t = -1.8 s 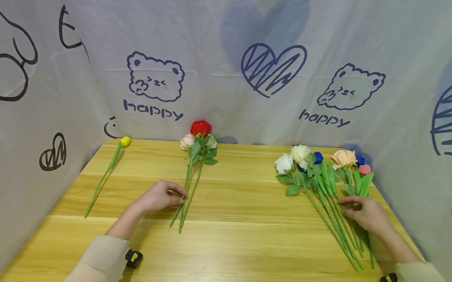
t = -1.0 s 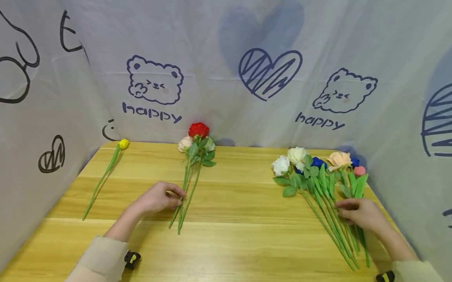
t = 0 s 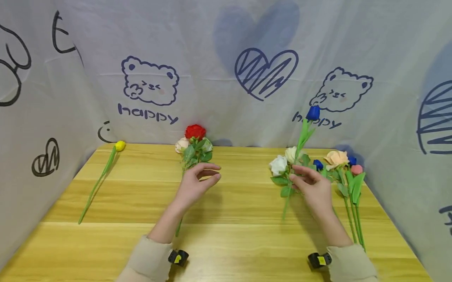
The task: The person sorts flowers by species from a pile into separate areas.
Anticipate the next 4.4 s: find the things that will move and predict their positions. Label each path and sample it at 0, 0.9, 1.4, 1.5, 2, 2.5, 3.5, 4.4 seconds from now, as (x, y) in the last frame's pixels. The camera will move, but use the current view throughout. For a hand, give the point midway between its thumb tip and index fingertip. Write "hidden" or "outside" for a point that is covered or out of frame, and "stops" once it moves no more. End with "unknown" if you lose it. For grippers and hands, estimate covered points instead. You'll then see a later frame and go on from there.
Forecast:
blue tulip: (299, 153) (247, 146) (248, 151) (248, 149) (244, 144) (209, 145) (142, 160) (125, 169)
blue tulip: (324, 178) (324, 178) (324, 178) (324, 178) (324, 178) (324, 178) (324, 178) (325, 196)
left hand: (219, 171) (236, 183) (235, 183) (235, 183) (231, 180) (199, 180) (135, 187) (116, 191)
right hand: (287, 169) (238, 162) (240, 163) (240, 164) (248, 160) (284, 163) (322, 200) (323, 205)

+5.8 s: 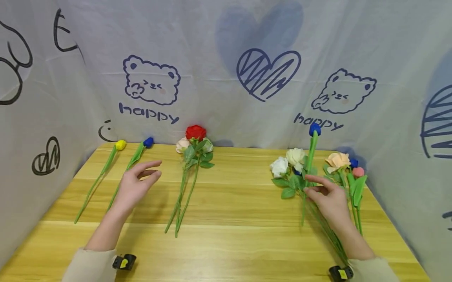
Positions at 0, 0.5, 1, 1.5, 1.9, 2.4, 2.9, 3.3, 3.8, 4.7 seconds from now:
blue tulip: (309, 168) (268, 156) (252, 147) (251, 147) (252, 148) (249, 147) (226, 147) (180, 149) (129, 158) (120, 171)
left hand: (163, 165) (219, 168) (240, 177) (240, 181) (240, 182) (237, 180) (213, 180) (172, 179) (126, 180) (116, 190)
right hand: (300, 180) (263, 171) (247, 162) (246, 162) (245, 163) (248, 163) (274, 171) (305, 184) (335, 204) (338, 211)

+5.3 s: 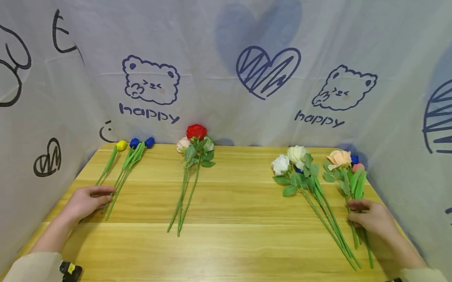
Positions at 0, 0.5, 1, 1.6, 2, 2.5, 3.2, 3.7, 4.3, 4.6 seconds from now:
peach rose: (347, 193) (346, 193) (345, 172) (305, 152) (276, 148) (264, 148) (259, 149) (254, 143) (199, 141) (176, 147)
left hand: (118, 190) (118, 189) (124, 176) (179, 162) (227, 171) (238, 186) (239, 189) (234, 187) (188, 183) (166, 186)
right hand: (340, 206) (340, 207) (330, 192) (290, 175) (261, 168) (247, 168) (245, 171) (249, 169) (283, 176) (308, 183)

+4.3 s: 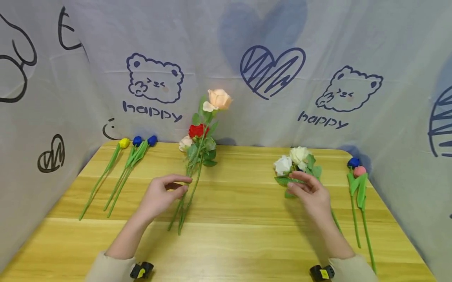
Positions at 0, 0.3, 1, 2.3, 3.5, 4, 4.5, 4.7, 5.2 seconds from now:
peach rose: (202, 140) (178, 146) (171, 168) (172, 167) (170, 175) stops
pale pink tulip: hidden hidden (324, 199) (323, 198) (302, 163) (267, 155) (255, 160) stops
left hand: (190, 182) (168, 185) (165, 202) (166, 201) (197, 171) (239, 179) (242, 188) stops
right hand: (285, 177) (310, 184) (325, 190) (320, 200) (293, 170) (260, 161) (250, 165) stops

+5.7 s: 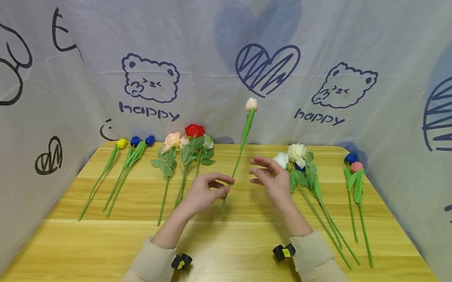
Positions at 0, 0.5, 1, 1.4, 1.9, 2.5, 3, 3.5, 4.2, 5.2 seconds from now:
pale pink tulip: (241, 150) (209, 148) (173, 155) (163, 162) (163, 163) (121, 166) (115, 174) stops
cream rose: (311, 185) (311, 185) (311, 185) (311, 185) (310, 187) (306, 186) (304, 185) (307, 188) (313, 177) (267, 149)
left hand: (230, 184) (201, 181) (169, 182) (161, 186) (160, 187) (123, 188) (115, 194) (116, 193) (138, 178) (243, 182)
right hand: (251, 162) (282, 168) (312, 184) (313, 197) (312, 199) (311, 199) (311, 200) (313, 200) (310, 185) (256, 161)

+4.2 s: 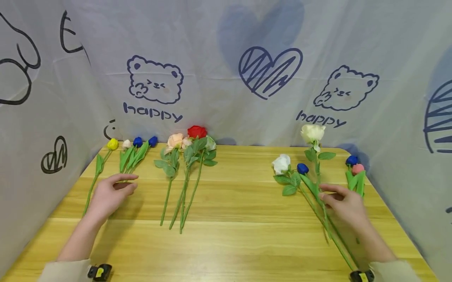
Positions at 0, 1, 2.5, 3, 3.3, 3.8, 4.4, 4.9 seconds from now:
cream rose: (319, 174) (272, 148) (255, 142) (218, 142) (191, 140) (153, 146) (172, 162) (175, 166)
left hand: (142, 178) (246, 182) (237, 182) (206, 179) (180, 177) (150, 178) (167, 187) (175, 196)
right hand: (312, 186) (258, 162) (254, 165) (281, 170) (295, 180) (305, 198) (304, 204) (302, 205)

